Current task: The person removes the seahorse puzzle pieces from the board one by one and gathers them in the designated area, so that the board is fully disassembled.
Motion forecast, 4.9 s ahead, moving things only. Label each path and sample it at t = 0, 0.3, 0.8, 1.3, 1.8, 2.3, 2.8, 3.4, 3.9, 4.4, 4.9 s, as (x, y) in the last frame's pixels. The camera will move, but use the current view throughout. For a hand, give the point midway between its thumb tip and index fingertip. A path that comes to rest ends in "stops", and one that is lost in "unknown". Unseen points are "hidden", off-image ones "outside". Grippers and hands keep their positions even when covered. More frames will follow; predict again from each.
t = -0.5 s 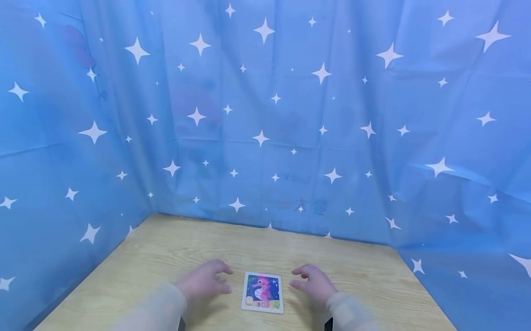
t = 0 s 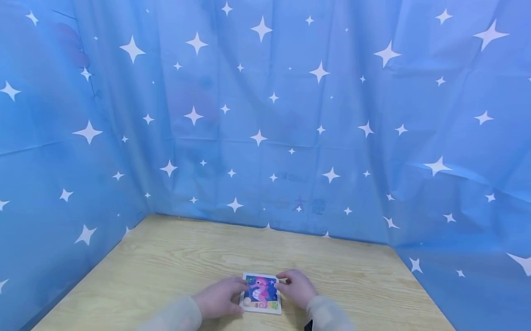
right hand: (281, 282) (270, 279) (261, 277) stops

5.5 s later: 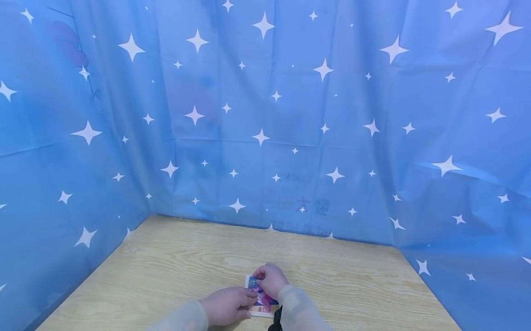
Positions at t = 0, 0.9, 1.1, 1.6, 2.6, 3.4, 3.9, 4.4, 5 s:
blue-green corner puzzle piece: (253, 281) (251, 281) (252, 281) (252, 281) (254, 278) (275, 272) (296, 274) (311, 279) (316, 282)
right hand: (262, 281) (258, 279) (258, 279) (258, 278) (263, 275) (282, 269) (305, 272) (320, 277) (325, 281)

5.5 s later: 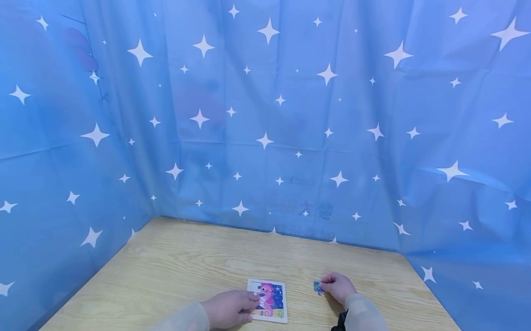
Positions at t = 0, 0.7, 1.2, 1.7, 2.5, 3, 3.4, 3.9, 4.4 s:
right hand: (328, 286) (319, 276) (284, 273) (274, 284) stops

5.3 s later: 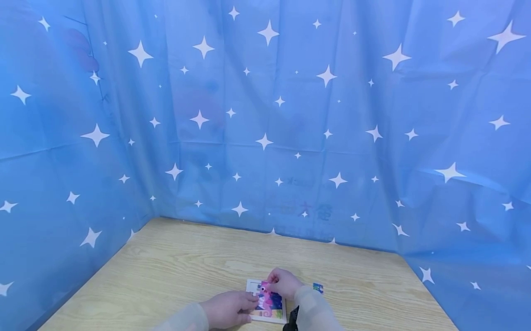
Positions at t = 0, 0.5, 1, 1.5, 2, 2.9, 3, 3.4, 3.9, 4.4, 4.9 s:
pink seahorse head puzzle piece: (265, 287) (265, 287) (266, 287) (266, 284) (278, 278) (330, 287) (334, 289) (338, 293) stops
right hand: (274, 286) (273, 285) (275, 283) (276, 281) (288, 276) (340, 285) (343, 286) (348, 290) (348, 290) (344, 285) (313, 272)

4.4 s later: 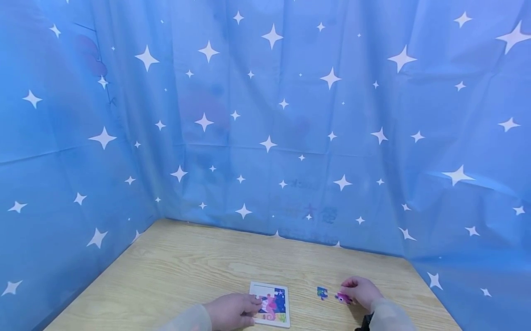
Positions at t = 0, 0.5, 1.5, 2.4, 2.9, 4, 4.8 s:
right hand: (348, 290) (317, 275) (285, 298) (283, 297) (283, 299) (285, 292) (284, 292)

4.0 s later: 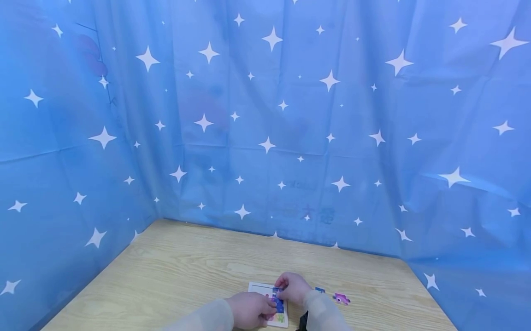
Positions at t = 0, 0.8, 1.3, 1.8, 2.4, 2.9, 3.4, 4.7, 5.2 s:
dark blue starry puzzle piece: (277, 292) (277, 293) (277, 292) (277, 291) (276, 291) (279, 290) (300, 286) hidden (361, 303)
right hand: (284, 292) (283, 292) (283, 292) (283, 291) (284, 290) (288, 288) (309, 284) unknown

